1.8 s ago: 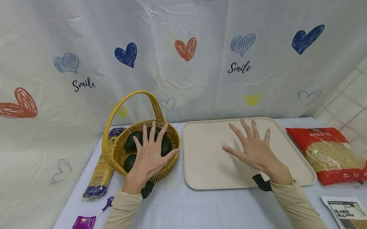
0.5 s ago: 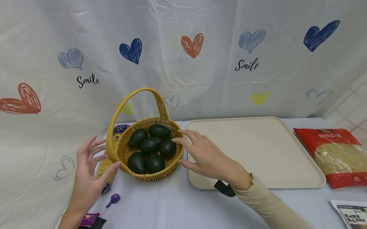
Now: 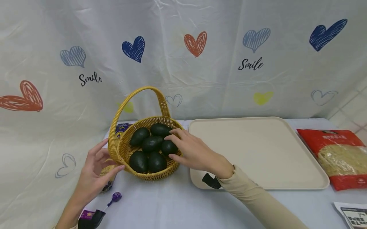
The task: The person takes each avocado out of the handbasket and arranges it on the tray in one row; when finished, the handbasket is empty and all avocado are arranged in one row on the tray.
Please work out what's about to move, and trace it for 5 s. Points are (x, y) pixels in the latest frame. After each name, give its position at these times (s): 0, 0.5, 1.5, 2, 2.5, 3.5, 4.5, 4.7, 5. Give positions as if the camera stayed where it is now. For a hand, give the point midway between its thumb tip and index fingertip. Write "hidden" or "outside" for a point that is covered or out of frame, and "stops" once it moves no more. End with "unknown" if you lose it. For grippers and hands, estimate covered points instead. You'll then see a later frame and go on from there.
dark green avocado: (169, 147) (170, 147) (169, 144) (170, 142) (169, 141) (170, 134) (215, 136) (211, 142) (206, 145)
left hand: (120, 155) (122, 155) (130, 159) (129, 159) (129, 158) (130, 157) (131, 160) stops
right hand: (172, 148) (175, 147) (168, 143) (170, 142) (171, 146) (172, 133) (217, 132) (212, 138) (208, 143)

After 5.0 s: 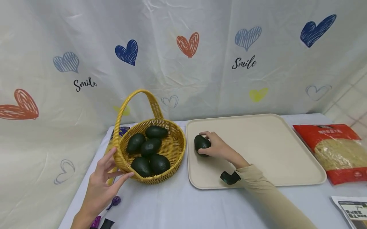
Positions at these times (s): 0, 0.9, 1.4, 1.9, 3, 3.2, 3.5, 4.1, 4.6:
dark green avocado: (202, 145) (195, 150) (201, 146) (195, 152) (193, 147) stops
right hand: (204, 143) (197, 147) (202, 142) (195, 147) (194, 144) (192, 147) (193, 144) (193, 141) (173, 137)

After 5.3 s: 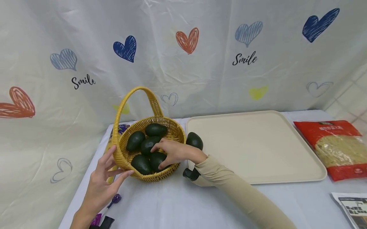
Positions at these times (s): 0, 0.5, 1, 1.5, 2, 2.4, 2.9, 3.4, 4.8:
dark green avocado: (158, 162) (158, 161) (157, 159) (162, 147) (199, 132) (214, 137) (214, 142) stops
right hand: (160, 161) (156, 164) (157, 164) (162, 149) (198, 132) (214, 136) (214, 141) stops

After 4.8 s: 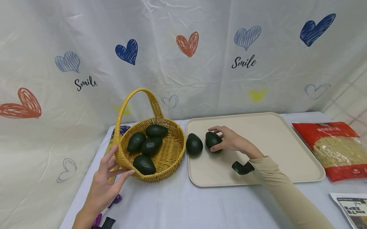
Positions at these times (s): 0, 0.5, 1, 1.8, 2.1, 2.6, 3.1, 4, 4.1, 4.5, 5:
dark green avocado: (144, 165) (144, 165) (144, 165) (144, 165) (144, 165) (144, 165) (144, 165) (145, 161) (148, 156) (184, 139) (226, 135)
right hand: (215, 140) (214, 140) (213, 139) (216, 134) (207, 128) (164, 150) (146, 165) (145, 163) (148, 159) (182, 140) (226, 134)

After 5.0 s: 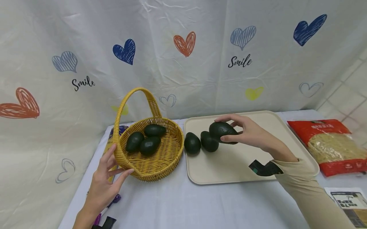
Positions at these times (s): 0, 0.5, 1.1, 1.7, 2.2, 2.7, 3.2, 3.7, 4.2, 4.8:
dark green avocado: (223, 132) (238, 145) (241, 152) (234, 144) (234, 141) (230, 140) (227, 139) stops
right hand: (223, 131) (239, 142) (242, 148) (241, 137) (237, 140) (233, 139) (230, 138) stops

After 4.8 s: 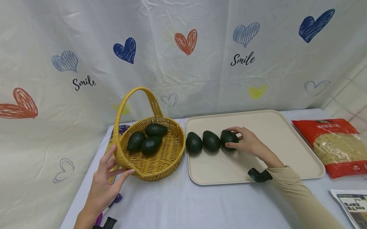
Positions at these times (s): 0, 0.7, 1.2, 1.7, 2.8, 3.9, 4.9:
dark green avocado: (151, 145) (151, 145) (151, 145) (151, 145) (145, 158) (152, 159) (155, 161)
right hand: (231, 138) (232, 139) (209, 125) (157, 140) (145, 160) (154, 157) (152, 163)

